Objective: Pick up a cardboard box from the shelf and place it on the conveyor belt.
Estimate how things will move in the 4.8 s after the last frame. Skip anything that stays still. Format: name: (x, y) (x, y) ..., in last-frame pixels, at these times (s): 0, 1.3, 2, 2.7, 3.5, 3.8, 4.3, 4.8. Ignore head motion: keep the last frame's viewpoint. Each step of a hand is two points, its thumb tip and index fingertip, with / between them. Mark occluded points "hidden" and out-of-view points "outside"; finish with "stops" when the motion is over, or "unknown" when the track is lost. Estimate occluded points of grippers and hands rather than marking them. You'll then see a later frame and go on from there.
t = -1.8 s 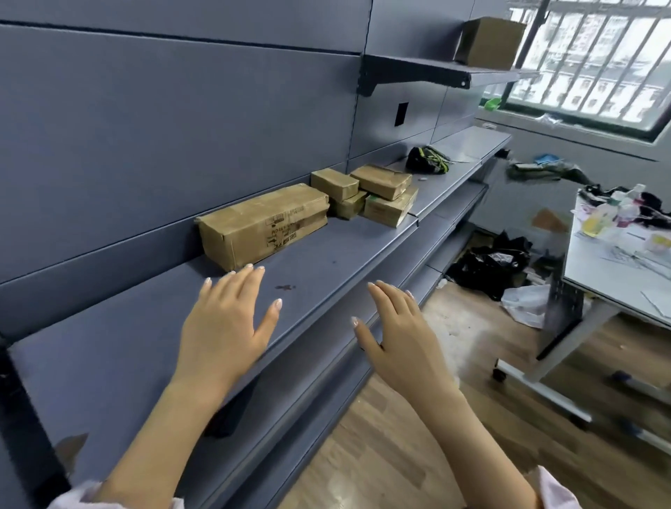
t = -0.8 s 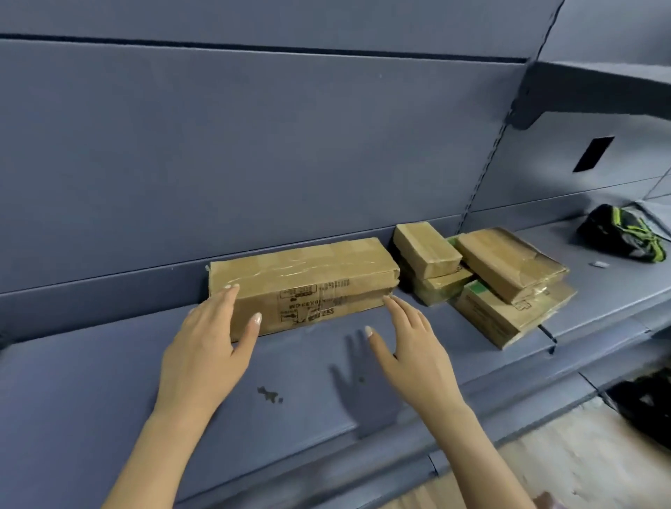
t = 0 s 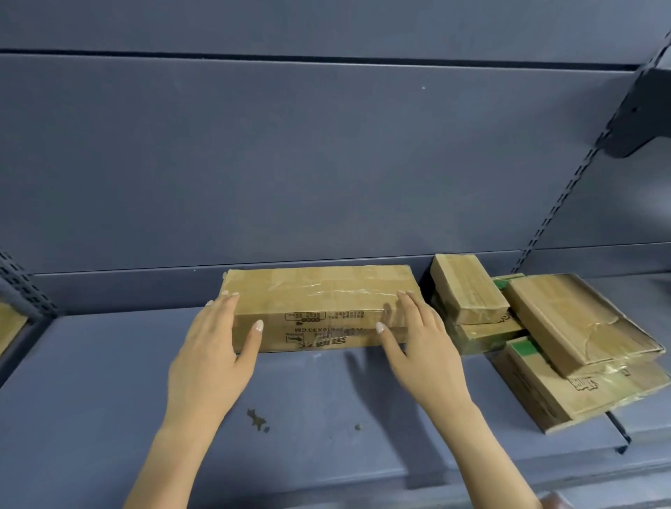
long cardboard box: (320, 305) (315, 311) (294, 314) (305, 336) (296, 355) (292, 359) (292, 368) (291, 377)
left hand: (259, 322)/(238, 289) (238, 311)/(233, 305) (203, 344)/(179, 310) (187, 324)/(180, 284) (186, 376)/(166, 337) (186, 399)/(163, 359) (163, 366)/(145, 308) (164, 408)/(163, 354)
right hand: (381, 323)/(400, 288) (399, 297)/(398, 299) (389, 307)/(396, 276) (390, 341)/(435, 276) (441, 337)/(417, 287) (414, 345)/(413, 301) (415, 392)/(423, 310) (453, 369)/(430, 302)

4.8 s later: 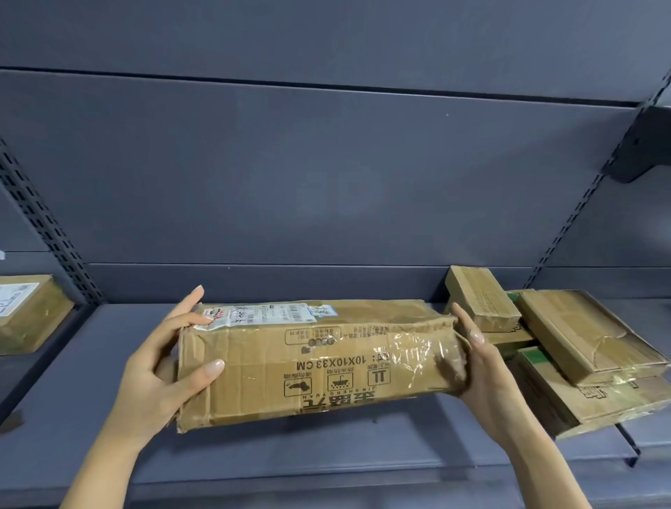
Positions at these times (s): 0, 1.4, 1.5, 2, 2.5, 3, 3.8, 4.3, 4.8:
long cardboard box: (321, 361) (325, 348) (328, 347) (319, 316) (355, 298) (358, 313) (369, 302) (391, 254) (370, 289)
left hand: (220, 371)/(218, 328) (210, 349)/(213, 318) (210, 350)/(213, 316) (211, 343)/(196, 316) (277, 342)/(240, 317) (283, 335)/(271, 279) (339, 346)/(326, 289) (345, 335)/(328, 261) (340, 362)/(312, 287)
right hand: (471, 352)/(448, 302) (432, 362)/(444, 299) (437, 359)/(448, 296) (404, 330)/(450, 303) (368, 307)/(423, 287) (374, 321)/(414, 270) (397, 329)/(415, 269) (419, 329)/(445, 243) (405, 340)/(414, 267)

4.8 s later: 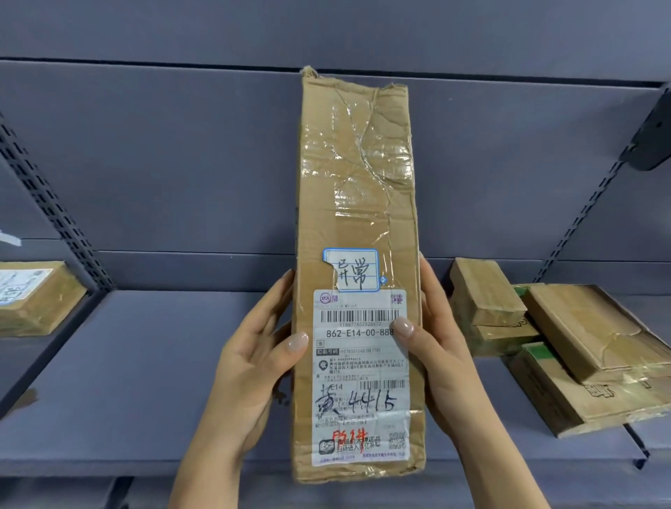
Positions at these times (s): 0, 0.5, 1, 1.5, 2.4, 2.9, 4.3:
long cardboard box: (358, 278) (332, 352) (276, 370) (85, 451) outside outside outside
left hand: (316, 350)/(301, 276) (304, 402)/(282, 343) (238, 431)/(221, 370) outside/(18, 476) outside outside outside
right hand: (391, 330)/(407, 257) (354, 377)/(363, 317) (304, 391)/(307, 324) (109, 463)/(128, 371) outside outside outside

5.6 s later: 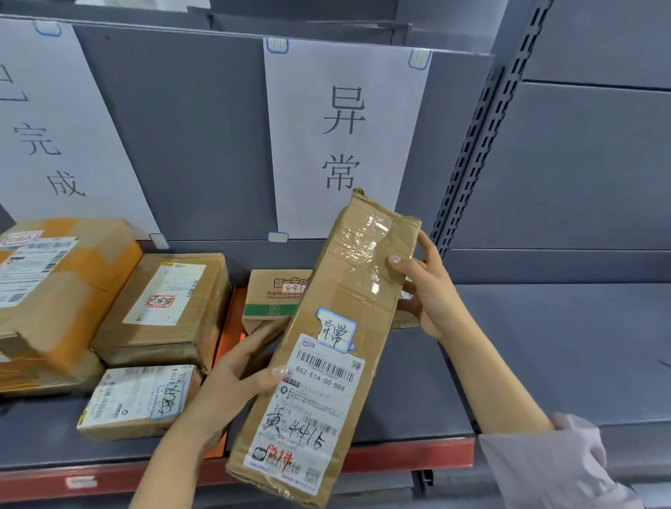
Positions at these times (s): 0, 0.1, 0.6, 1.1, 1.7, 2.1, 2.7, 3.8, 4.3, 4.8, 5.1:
long cardboard box: (327, 346) (339, 334) (370, 291) (363, 293) (363, 310) (360, 334) (348, 347) (355, 347) stops
left hand: (292, 383)/(292, 317) (292, 366)/(291, 307) (287, 340)/(255, 286) (271, 353)/(264, 302) (257, 323)/(242, 278) (275, 350)/(260, 317) (273, 348)/(263, 325) (276, 348)/(250, 321) (305, 360)/(284, 341) (316, 346)/(294, 318) (381, 333)/(366, 307)
right hand: (388, 262)/(404, 228) (402, 255)/(418, 223) (452, 256)/(484, 242) (469, 274)/(466, 262) (471, 298)/(464, 281) (461, 324)/(454, 316) (435, 333)/(440, 330) (435, 337)/(450, 309) (379, 370)/(381, 334) (395, 359)/(403, 327) (472, 359)/(488, 333)

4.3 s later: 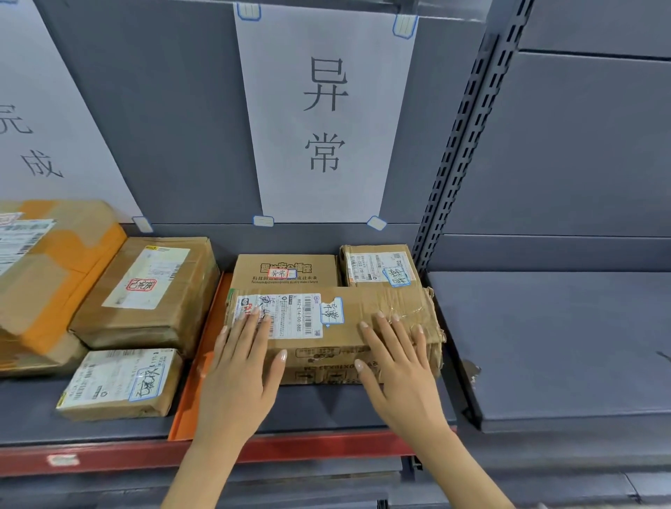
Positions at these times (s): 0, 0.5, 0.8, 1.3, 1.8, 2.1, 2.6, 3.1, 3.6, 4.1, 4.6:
left hand: (282, 345)/(265, 326) (293, 331)/(275, 303) (359, 320)/(348, 292) (542, 370)/(524, 327) outside outside outside outside outside outside outside
right hand: (360, 357)/(364, 321) (375, 346)/(386, 314) (453, 347)/(474, 321) outside outside outside outside outside outside outside outside

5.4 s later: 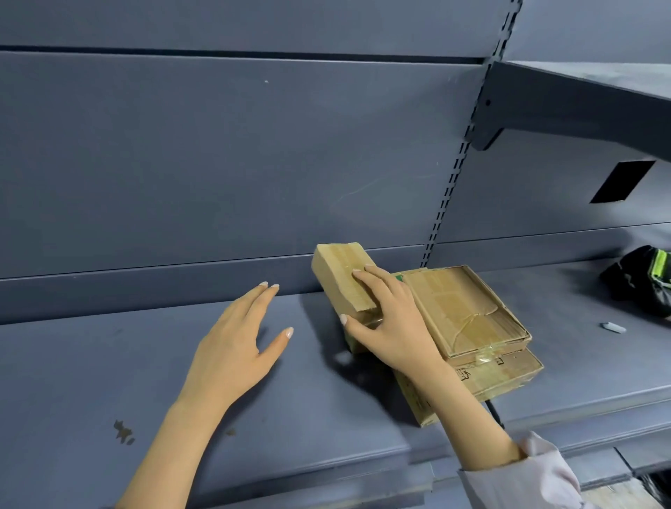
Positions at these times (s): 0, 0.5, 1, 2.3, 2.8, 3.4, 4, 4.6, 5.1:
small cardboard box: (347, 279) (322, 316) (309, 339) (308, 374) (324, 325) (334, 321) (342, 294) (322, 344) (296, 389)
left hand: (288, 326)/(275, 279) (290, 335)/(296, 283) (286, 357)/(285, 309) (286, 365)/(281, 323) (280, 354)/(256, 307) (298, 370)/(297, 336) (310, 377)/(293, 313) (290, 395)/(289, 362) (272, 451)/(264, 418)
right hand: (343, 318)/(352, 273) (339, 354)/(328, 298) (341, 370)/(338, 311) (337, 371)/(326, 328) (350, 352)/(350, 313) (352, 354)/(362, 310) (384, 348)/(376, 278) (348, 374)/(351, 332) (328, 410)/(322, 371)

